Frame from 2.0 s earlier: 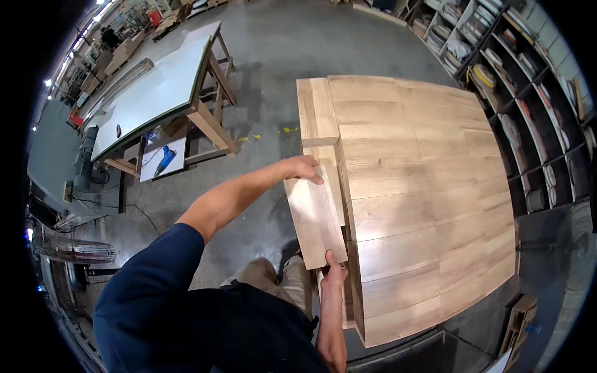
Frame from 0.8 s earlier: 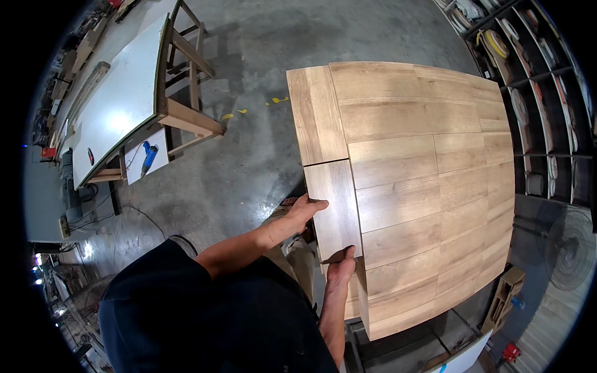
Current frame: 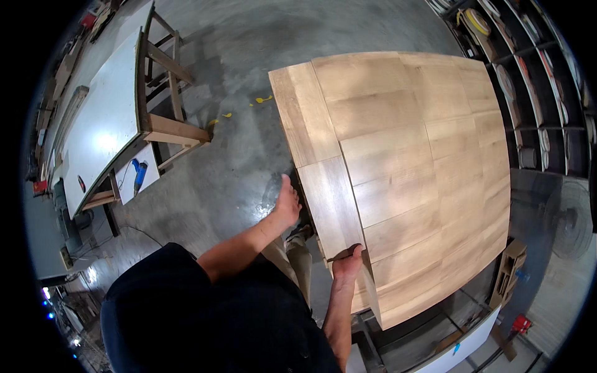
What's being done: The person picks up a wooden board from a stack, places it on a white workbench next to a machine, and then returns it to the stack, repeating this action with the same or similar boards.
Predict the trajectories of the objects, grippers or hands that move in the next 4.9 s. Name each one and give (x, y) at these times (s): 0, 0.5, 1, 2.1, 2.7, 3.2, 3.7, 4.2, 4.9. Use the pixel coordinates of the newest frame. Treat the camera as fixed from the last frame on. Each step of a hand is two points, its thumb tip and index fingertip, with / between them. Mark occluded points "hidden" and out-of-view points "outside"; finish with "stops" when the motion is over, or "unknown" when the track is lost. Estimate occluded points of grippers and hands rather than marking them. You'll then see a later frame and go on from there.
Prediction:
left hand: (282, 177)/(295, 185) (294, 180)/(314, 181) (288, 230)/(286, 235) (353, 275)/(345, 273) (379, 323)/(374, 320) outside outside (409, 368)/(415, 370) (411, 365)/(414, 366)
right hand: (361, 245)/(353, 233) (358, 262)/(344, 251) (326, 345)/(322, 339) outside outside outside outside outside outside

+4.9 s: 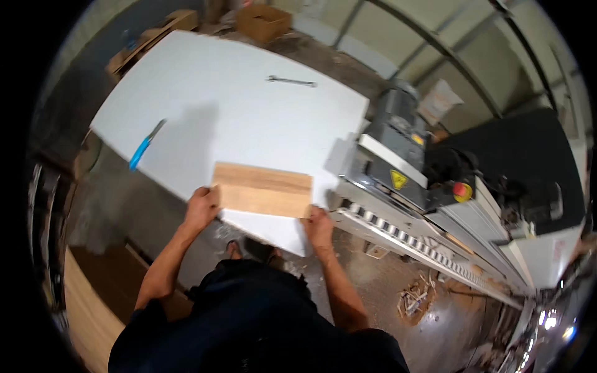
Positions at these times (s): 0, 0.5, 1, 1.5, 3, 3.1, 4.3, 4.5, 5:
light wood-grain board: hidden hidden (414, 211) (414, 211) (266, 182) (262, 186) (266, 187) (267, 187) (267, 167)
left hand: (218, 208)/(217, 192) (213, 198)/(213, 191) (205, 196)/(211, 178) (203, 194)/(207, 176) (219, 182)/(223, 178) (214, 186)/(218, 183) (223, 210)/(218, 186) (223, 190)/(212, 176) (217, 177)/(203, 154)
right hand: (302, 217)/(307, 211) (298, 213)/(301, 203) (299, 212)/(301, 205) (297, 210)/(300, 201) (314, 221)/(327, 208) (310, 222)/(325, 206) (310, 219)/(316, 204) (313, 202)/(315, 199) (313, 183)/(315, 178)

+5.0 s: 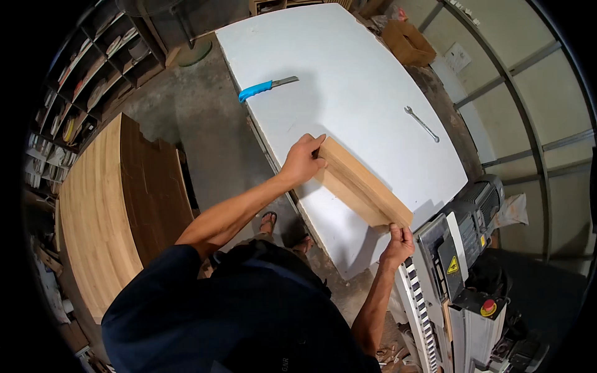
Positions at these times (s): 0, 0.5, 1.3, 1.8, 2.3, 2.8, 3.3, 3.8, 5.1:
light wood-grain board: (364, 185) (354, 184) (228, 290) (186, 359) (163, 348) (149, 309) (151, 307) (150, 306) (146, 312)
left hand: (322, 164)/(323, 137) (316, 166)/(319, 146) (216, 273)/(201, 262) (193, 350)/(188, 348) (164, 342)/(160, 339) (148, 297)/(146, 294) (164, 303)/(168, 303) (161, 303)/(164, 303) (181, 327)/(182, 329)
right hand: (394, 226)/(397, 222) (389, 228)/(393, 222) (302, 228)/(304, 224) (199, 311)/(195, 302) (182, 303)/(180, 299) (185, 287)/(187, 286) (180, 287)/(181, 285) (184, 283)/(183, 282) (233, 316)/(235, 313)

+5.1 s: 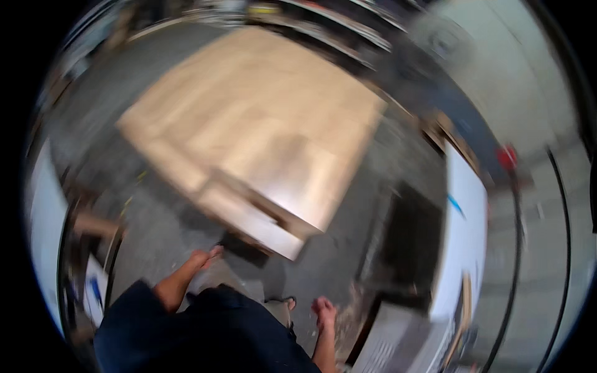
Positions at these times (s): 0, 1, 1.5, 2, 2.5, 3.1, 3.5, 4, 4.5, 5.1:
light wood-grain board: hidden (461, 283) (474, 279) hidden hidden hidden hidden hidden hidden hidden
light wood-grain board: hidden (455, 326) (445, 305) (439, 295) (447, 283) (443, 275) (406, 266) (309, 288) (200, 275) (137, 187)
left hand: (211, 257)/(209, 259) (375, 263)/(371, 262) (462, 276)/(459, 276) (459, 271)/(458, 266) (463, 255)/(465, 253) (459, 248)/(460, 245) (405, 254)/(400, 249) (273, 308)/(266, 303) (173, 306)/(164, 297) (103, 193)/(103, 189)
right hand: (319, 300)/(318, 299) (456, 315)/(451, 309) (455, 281)/(455, 279) (450, 312)/(448, 316) (459, 305)/(462, 307) (455, 301)/(455, 301) (436, 285)/(434, 285) (358, 276)/(356, 272) (231, 254)/(232, 250) (164, 175)/(165, 172)

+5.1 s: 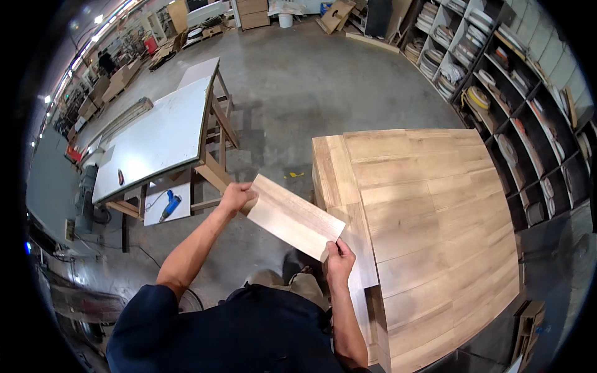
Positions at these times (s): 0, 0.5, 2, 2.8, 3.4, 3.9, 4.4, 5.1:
light wood-grain board: (293, 217) (329, 162) (338, 168) (355, 252) (358, 241) (354, 232) (354, 243) (353, 243)
left hand: (255, 196)/(257, 190) (310, 138)/(312, 139) (327, 143)/(331, 144) (313, 233)/(314, 235) (331, 227)/(325, 234) (325, 224)/(315, 234) (328, 196)/(324, 200) (316, 152)/(326, 163)
right hand: (330, 245)/(333, 239) (339, 200)/(338, 200) (333, 207)/(341, 217) (355, 303)/(359, 305) (362, 297)/(359, 294) (366, 294)/(366, 293) (372, 295)/(368, 295) (370, 294)/(362, 293)

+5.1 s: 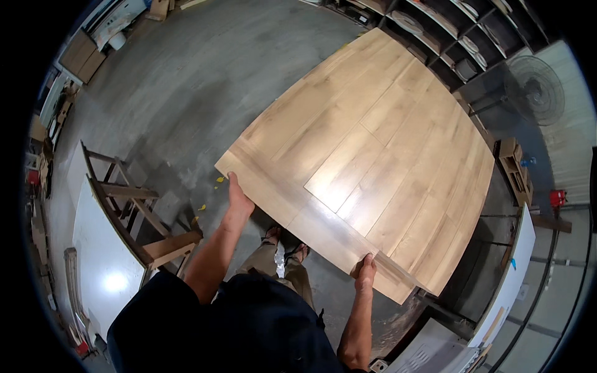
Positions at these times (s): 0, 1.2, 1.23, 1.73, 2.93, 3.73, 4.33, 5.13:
light wood-grain board: (261, 185) (303, 224) (303, 224) hidden hidden hidden hidden hidden
light wood-grain board: (331, 238) (349, 255) (349, 255) hidden hidden hidden hidden hidden
light wood-grain board: hidden (484, 345) (484, 345) (484, 345) (484, 345) (477, 328) (474, 322) (481, 319)
left hand: (229, 172)/(245, 169) (329, 274)/(326, 286) (352, 285)/(348, 295) unknown
right hand: (371, 254)/(363, 255) (367, 304)/(364, 301) (365, 312)/(362, 308) (346, 366)/(344, 363) (426, 359)/(424, 357) (466, 350)/(464, 349) (474, 341)/(472, 341) (476, 340)/(479, 341)

